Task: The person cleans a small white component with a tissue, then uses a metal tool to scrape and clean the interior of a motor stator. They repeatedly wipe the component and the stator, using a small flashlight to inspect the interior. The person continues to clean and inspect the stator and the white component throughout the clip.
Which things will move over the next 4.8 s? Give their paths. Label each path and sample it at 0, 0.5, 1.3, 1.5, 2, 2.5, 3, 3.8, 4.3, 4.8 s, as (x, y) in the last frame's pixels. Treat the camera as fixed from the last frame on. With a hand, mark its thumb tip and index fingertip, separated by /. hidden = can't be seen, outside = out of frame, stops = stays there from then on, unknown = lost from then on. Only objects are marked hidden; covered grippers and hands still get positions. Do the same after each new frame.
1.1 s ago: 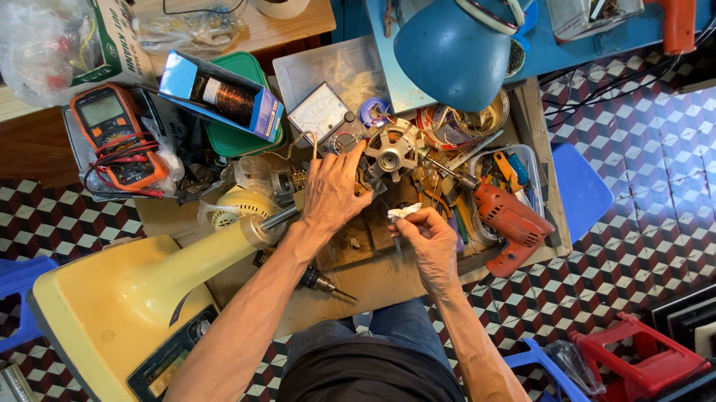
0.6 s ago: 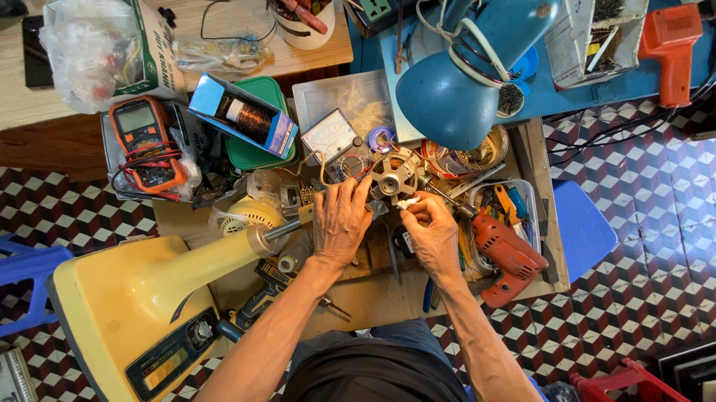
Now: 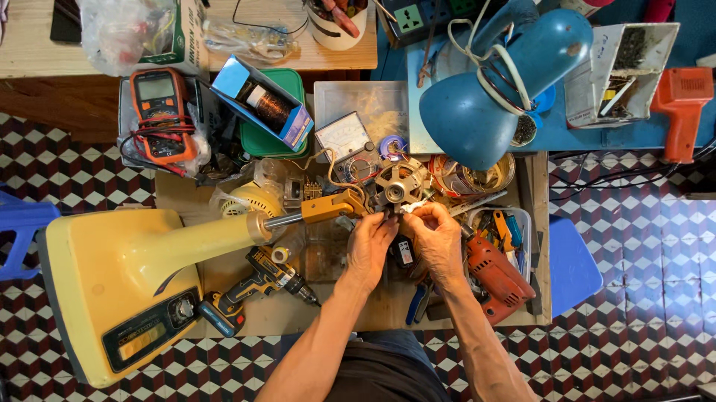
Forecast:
white tissue wad: (411, 208) (398, 195) (393, 208) (391, 207) (392, 206) (400, 202) stops
slim metal scraping tool: hidden hidden hidden hidden hidden (450, 281) (481, 239) (443, 216) (452, 216) (440, 209)
left hand: (378, 216)/(381, 216) (381, 207)/(389, 207) (381, 213)/(380, 213) (379, 213)/(378, 212) (381, 212)/(379, 211) (388, 208)/(384, 210) (393, 206)/(390, 207) stops
right hand: (408, 215)/(411, 215) (400, 205)/(408, 202) (374, 292)/(384, 285) (377, 309)/(388, 297) (424, 263)/(425, 272) (447, 283)/(452, 268) (463, 236)/(460, 226) (422, 208)/(425, 200) (429, 207)/(436, 203) (417, 202)/(424, 199)

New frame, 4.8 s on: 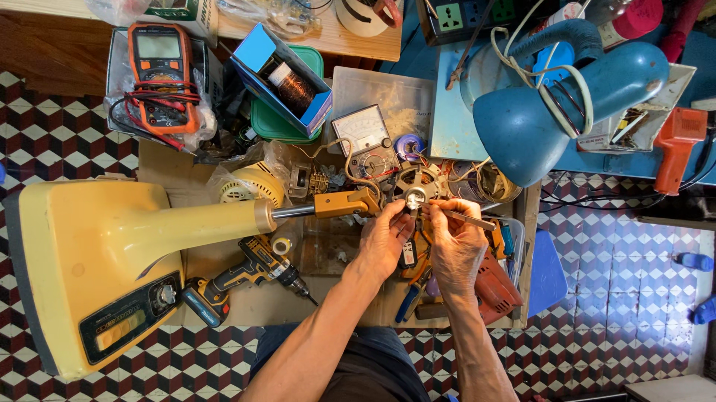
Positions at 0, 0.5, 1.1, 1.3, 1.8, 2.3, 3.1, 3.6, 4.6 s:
slim metal scraping tool: (459, 217) (469, 220) (458, 219) (448, 227) (462, 230) (449, 231) (464, 224) (446, 234) (445, 237)
right hand: (436, 208)/(443, 205) (445, 213)/(454, 207) (435, 211)/(440, 206) (426, 217)/(430, 207) (436, 217)/(445, 210) (428, 220)/(433, 211) (438, 214)/(444, 210) (426, 222)/(432, 213) (427, 224)/(431, 212)

